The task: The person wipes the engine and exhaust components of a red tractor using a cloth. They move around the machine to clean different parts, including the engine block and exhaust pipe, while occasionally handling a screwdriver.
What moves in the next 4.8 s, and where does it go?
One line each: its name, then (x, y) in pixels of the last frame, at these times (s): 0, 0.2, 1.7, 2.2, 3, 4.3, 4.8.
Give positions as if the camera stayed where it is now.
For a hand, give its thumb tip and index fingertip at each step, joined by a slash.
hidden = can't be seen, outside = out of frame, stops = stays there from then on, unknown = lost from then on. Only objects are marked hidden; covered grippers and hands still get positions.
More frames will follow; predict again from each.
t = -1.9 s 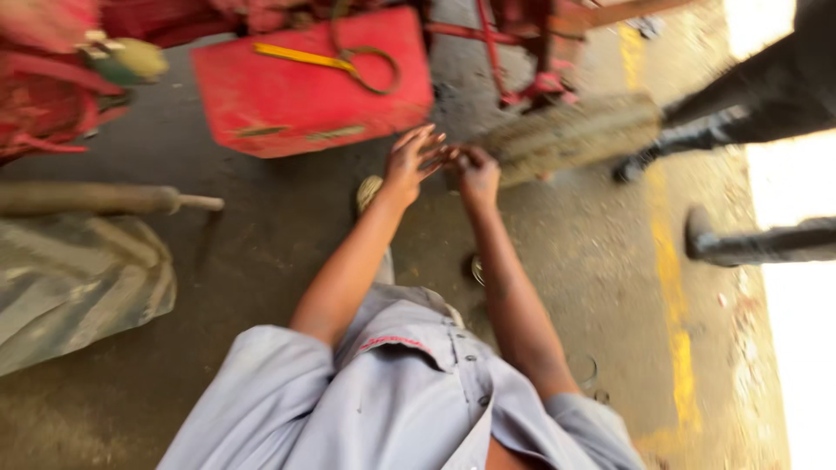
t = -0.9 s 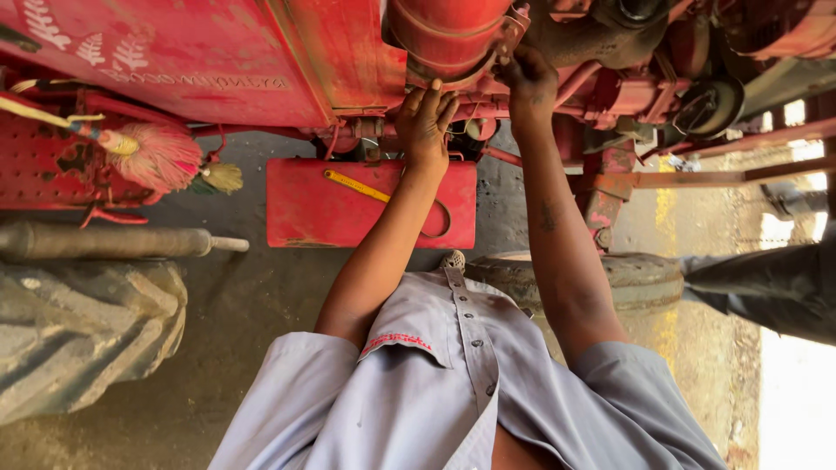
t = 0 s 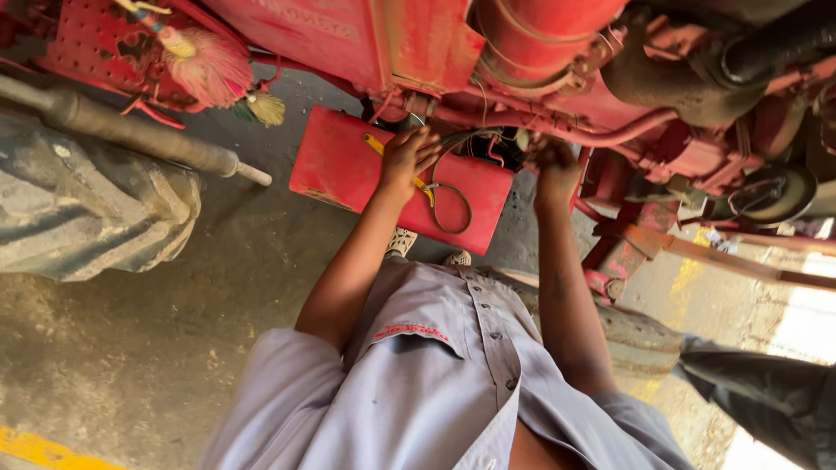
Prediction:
dirty beige and black patterned cloth: hidden hidden hidden (593, 216) (499, 153) (449, 47) outside
left hand: (423, 130)/(428, 129) (389, 146)/(392, 144) (427, 138)/(431, 140) (528, 206)/(539, 210) (491, 174)/(488, 151) (345, 102)/(347, 128) (360, 109)/(360, 136)
right hand: (545, 152)/(539, 146) (514, 191)/(510, 197) (472, 330)/(469, 320) (625, 248)/(627, 238) (507, 158)/(518, 135) (393, 74)/(420, 34) outside

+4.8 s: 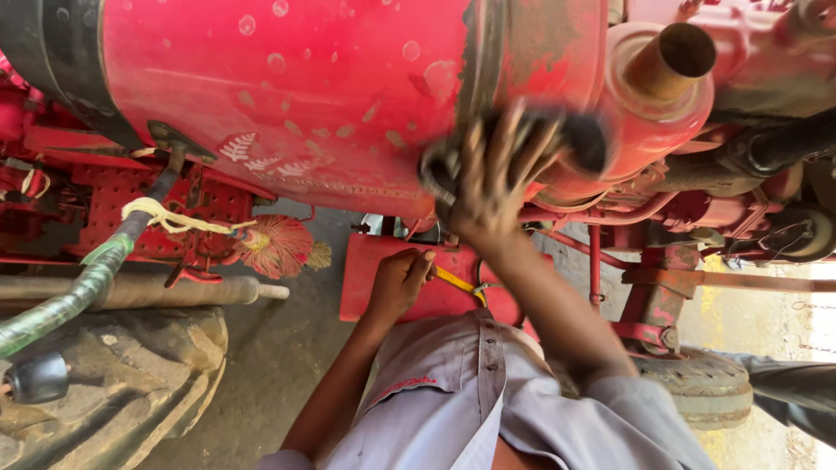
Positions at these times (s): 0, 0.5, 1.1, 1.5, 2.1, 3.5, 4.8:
dirty beige and black patterned cloth: (509, 148) (538, 66) outside hidden hidden (605, 301) (684, 89)
left hand: (431, 255)/(430, 275) (438, 247)/(430, 265) (460, 281)/(452, 290) (435, 276)/(432, 282) (434, 278)/(428, 281) (543, 335)/(540, 323) (504, 278)/(500, 266)
right hand: (443, 165)/(479, 124) (484, 145)/(516, 49) outside outside (532, 26)/(547, 20) (665, 278)/(645, 268) (669, 176)/(662, 167)

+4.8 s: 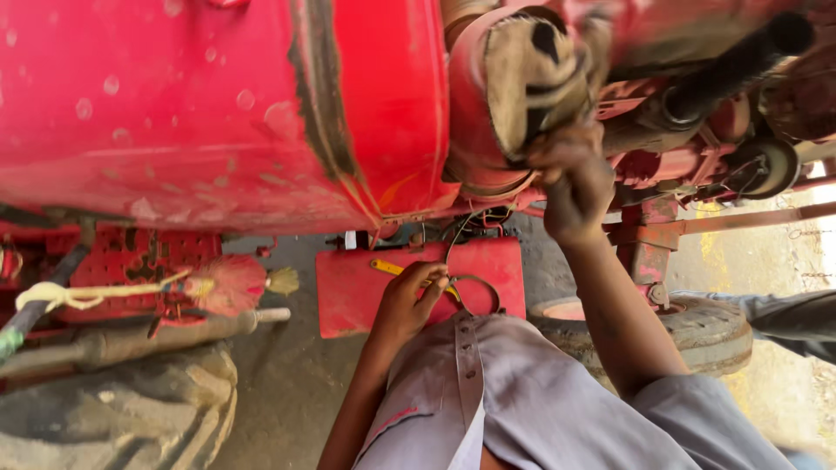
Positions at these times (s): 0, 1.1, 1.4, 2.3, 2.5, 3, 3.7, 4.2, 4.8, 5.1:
dirty beige and black patterned cloth: (538, 81) (509, 210) (557, 126) (548, 121) (501, 89) (526, 84) (535, 39) (556, 54) (575, 50) outside
left hand: (444, 282)/(441, 270) (459, 308)/(457, 299) (443, 299)/(439, 289) (460, 276)/(454, 264) (455, 277)/(448, 265) (551, 199)/(536, 166) (648, 119)/(630, 40) (547, 115)/(499, 47) (476, 84)/(471, 24) (491, 89)/(468, 20)
right hand: (545, 168)/(540, 158) (496, 204)/(491, 184) (545, 116)/(591, 72) (498, 142)/(533, 102) (481, 165)/(467, 112) (509, 163)/(490, 122) (551, 65)/(560, 26) (566, 62)/(558, 41) (564, 70)/(550, 40) (526, 13)/outside

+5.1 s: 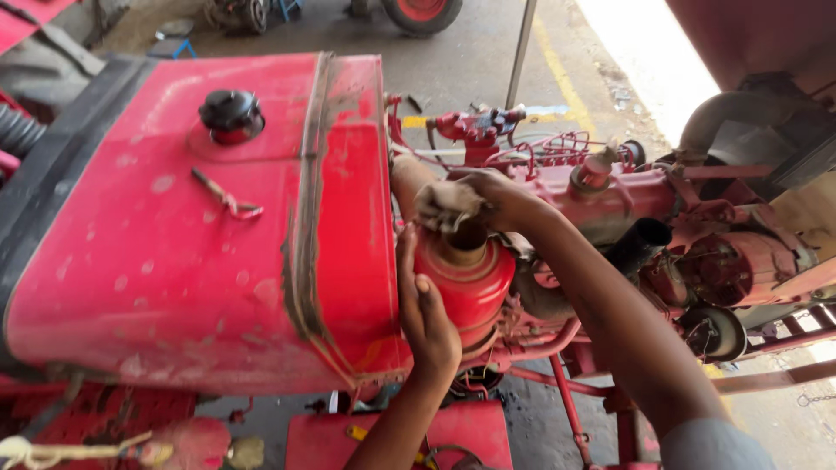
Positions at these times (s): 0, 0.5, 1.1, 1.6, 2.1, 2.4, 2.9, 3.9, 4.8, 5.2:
dirty beige and black patterned cloth: (448, 206) (421, 258) (563, 263) (415, 244) (473, 285) (533, 356) (453, 372) (452, 384) (530, 325) (546, 353)
left hand: (423, 277)/(411, 231) (454, 329)/(420, 272) (487, 360)/(460, 315) (470, 349)/(437, 312) (405, 403)/(391, 377) (450, 407)/(452, 391) (413, 373)/(441, 355) (434, 400)/(455, 387) (471, 437)/(506, 410) outside/(475, 451)
right hand: (469, 220)/(445, 182) (440, 270)/(418, 248) (588, 245)/(581, 229) (433, 252)/(429, 227) (479, 323)/(482, 285) (531, 358)/(538, 340) (428, 382)/(430, 362) (454, 422)/(447, 401) (525, 344)/(534, 312) (551, 352)/(558, 326)

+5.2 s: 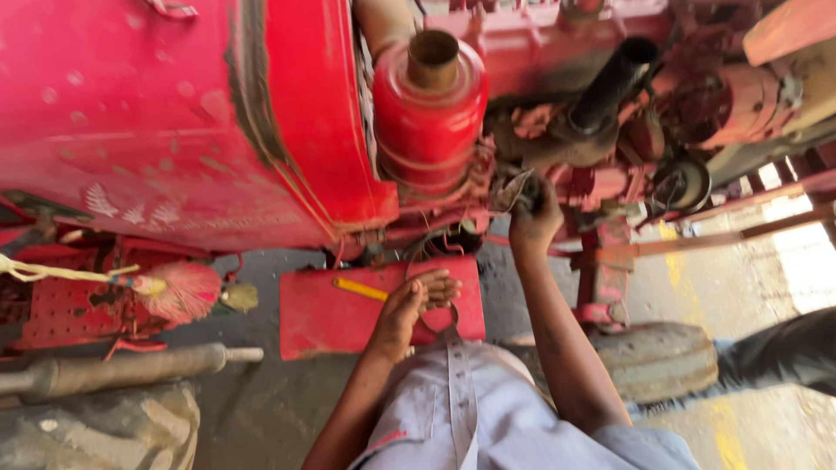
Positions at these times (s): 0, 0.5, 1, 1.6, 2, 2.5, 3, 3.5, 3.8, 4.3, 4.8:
dirty beige and black patterned cloth: (515, 191) (541, 163) (489, 168) (503, 212) (448, 135) (510, 49) (559, 17) (455, 75) (403, 206) (503, 233) (635, 443)
left hand: (416, 286)/(444, 275) (425, 275)/(448, 270) (427, 278)/(447, 266) (432, 261)/(474, 234) (374, 280)/(416, 256) (370, 273)/(414, 259) (369, 249)/(411, 236) (377, 243)/(408, 222) (398, 223)/(391, 177) (460, 244)/(458, 186) (635, 452)/(655, 425)
right hand: (520, 189)/(529, 163) (542, 168)/(555, 154) (499, 166)/(501, 152) (513, 217)/(519, 201) (431, 160)/(447, 121) (502, 52)/(486, 58) outside (463, 99)/(472, 81) (391, 232)/(385, 207) (521, 256)/(520, 239) (627, 439)/(669, 427)

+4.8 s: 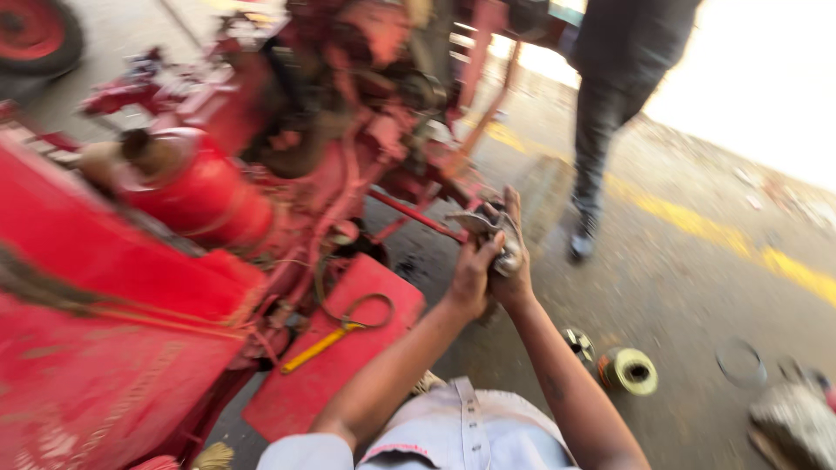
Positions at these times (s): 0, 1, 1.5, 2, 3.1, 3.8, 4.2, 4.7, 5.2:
dirty beige and black patterned cloth: (491, 232) outside outside outside outside outside outside outside outside
left hand: (497, 237)/(495, 213) outside outside outside outside outside outside outside outside
right hand: (482, 234)/(489, 203) outside outside outside outside outside outside outside outside

